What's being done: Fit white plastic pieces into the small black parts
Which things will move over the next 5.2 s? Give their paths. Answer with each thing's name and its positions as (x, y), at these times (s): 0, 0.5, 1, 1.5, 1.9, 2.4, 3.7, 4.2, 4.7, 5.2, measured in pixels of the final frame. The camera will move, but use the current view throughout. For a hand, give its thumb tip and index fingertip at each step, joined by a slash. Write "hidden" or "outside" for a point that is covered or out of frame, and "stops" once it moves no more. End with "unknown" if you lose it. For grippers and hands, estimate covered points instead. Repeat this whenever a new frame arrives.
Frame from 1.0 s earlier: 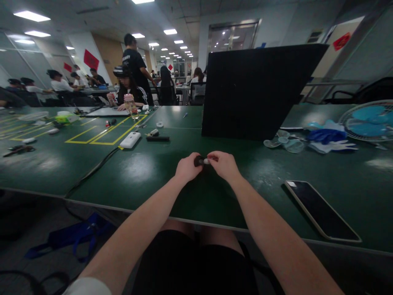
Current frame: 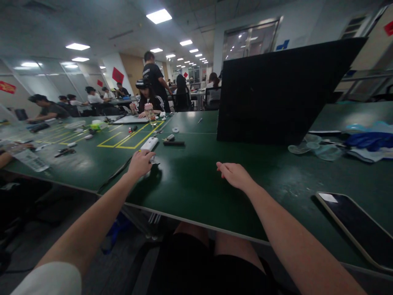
small black plastic housing: (152, 160) (153, 155) (196, 164) (161, 162) (224, 168) (199, 156) (213, 168) (210, 166) stops
white plastic gear with shaft: (155, 161) (161, 159) (216, 172) (228, 182) hidden hidden (226, 169) (222, 166) (220, 167) (218, 167)
small round white gear: hidden hidden (137, 165) (168, 168) (188, 170) (215, 173) (214, 170) (212, 168) stops
left hand: (151, 162)/(156, 154) (153, 155)/(149, 148) (198, 168)/(197, 158) (168, 158)/(165, 154) (224, 163)/(220, 160) (201, 156)/(197, 150) (213, 172)/(213, 162) (211, 171)/(211, 161) stops
right hand: (217, 163)/(218, 173) (218, 164)/(219, 173) (216, 169)/(219, 172) (218, 174)/(225, 173) (229, 172)/(226, 171) (214, 175)/(215, 174) (222, 171)/(216, 165) (222, 169)/(217, 161) (222, 168)/(216, 163) (220, 167)/(218, 167)

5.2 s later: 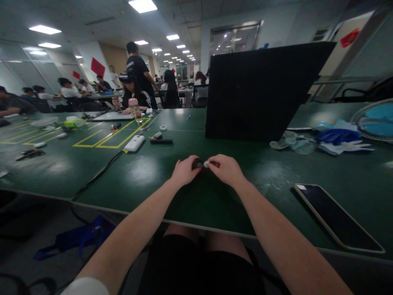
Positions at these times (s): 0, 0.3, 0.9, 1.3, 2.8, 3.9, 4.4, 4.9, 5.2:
small black plastic housing: (197, 164) (197, 164) (197, 163) (197, 164) (142, 154) (181, 155) (193, 163) (194, 168) (194, 168)
white plastic gear with shaft: (206, 164) (205, 166) (204, 166) (205, 166) hidden hidden (221, 182) stops
small round white gear: (200, 165) (199, 165) (199, 165) (199, 165) hidden hidden (211, 161) (198, 168) (199, 169)
left hand: (199, 168)/(198, 158) (199, 168)/(199, 158) (199, 168)/(199, 158) (199, 168)/(199, 158) (141, 148)/(138, 147) (184, 156)/(178, 150) (194, 169)/(192, 158) (198, 174)/(198, 162) (198, 172)/(196, 161)
right hand: (208, 164)/(207, 164) (207, 165)/(206, 165) (207, 166)/(206, 165) (206, 165)/(207, 169) (204, 164)/(211, 173) (211, 169)/(214, 165) (211, 162)/(208, 160) (202, 170)/(198, 168) (208, 163)/(206, 161)

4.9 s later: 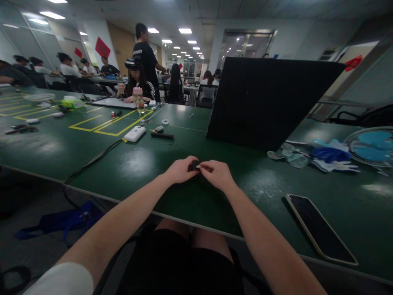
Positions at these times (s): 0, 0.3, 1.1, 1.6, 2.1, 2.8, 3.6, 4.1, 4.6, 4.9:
small black plastic housing: (194, 166) (194, 165) (193, 163) (194, 164) (194, 165) (193, 163) (181, 157) (159, 149) (141, 143) (165, 145)
white plastic gear with shaft: (219, 182) (219, 182) (209, 162) (206, 163) (206, 162) (201, 165) (189, 160) hidden hidden hidden
left hand: (197, 172)/(198, 160) (197, 170)/(197, 159) (194, 167)/(194, 157) (195, 169)/(194, 159) (195, 170)/(195, 159) (196, 170)/(194, 159) (182, 164)/(182, 154) (130, 154)/(140, 147) (143, 142)/(138, 137) (166, 148)/(163, 141)
right hand: (202, 168)/(198, 167) (208, 163)/(207, 160) (211, 167)/(210, 159) (209, 162)/(208, 162) (209, 159)/(209, 160) (216, 156)/(217, 164) (210, 166)/(213, 170) stops

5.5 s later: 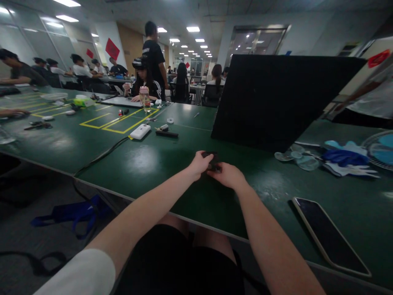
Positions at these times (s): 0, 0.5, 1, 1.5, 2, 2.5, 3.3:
small black plastic housing: (211, 159) (192, 156) (196, 163) (197, 163) (197, 159) (199, 163) (198, 165)
white plastic gear with shaft: hidden hidden hidden (223, 176) (214, 158) (212, 164) (206, 165)
small round white gear: hidden (207, 166) (201, 165) (201, 164) (201, 159) (201, 165) (200, 166)
left hand: (211, 154)/(206, 150) (192, 162)/(193, 151) (199, 171)/(201, 159) (198, 168)/(198, 157) (199, 165)/(196, 157) (201, 169)/(198, 159) (200, 170)/(198, 159)
right hand: (209, 172)/(214, 169) (207, 167)/(210, 166) (203, 164)/(202, 164) (219, 169)/(223, 168) (213, 162)/(211, 156) (209, 166)/(204, 160) (209, 163)/(208, 164)

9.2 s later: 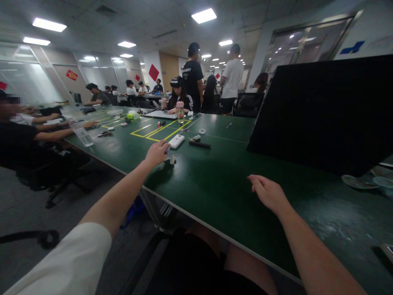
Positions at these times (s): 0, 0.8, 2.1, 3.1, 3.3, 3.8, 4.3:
small black plastic housing: (168, 159) (252, 176) (230, 178) stops
white plastic gear with shaft: (173, 161) hidden hidden (257, 192) (252, 185) (257, 184) (240, 183)
small round white gear: hidden hidden (243, 180) (233, 180) stops
left hand: (167, 154)/(171, 146) (256, 180)/(248, 170) (230, 183)/(231, 171) (232, 185)/(230, 173) stops
right hand: (251, 177)/(249, 179) (266, 184)/(264, 190) (246, 182)/(243, 183) (258, 197)/(261, 198) (252, 193)/(255, 193) (253, 186)/(251, 178) (248, 186)/(242, 181)

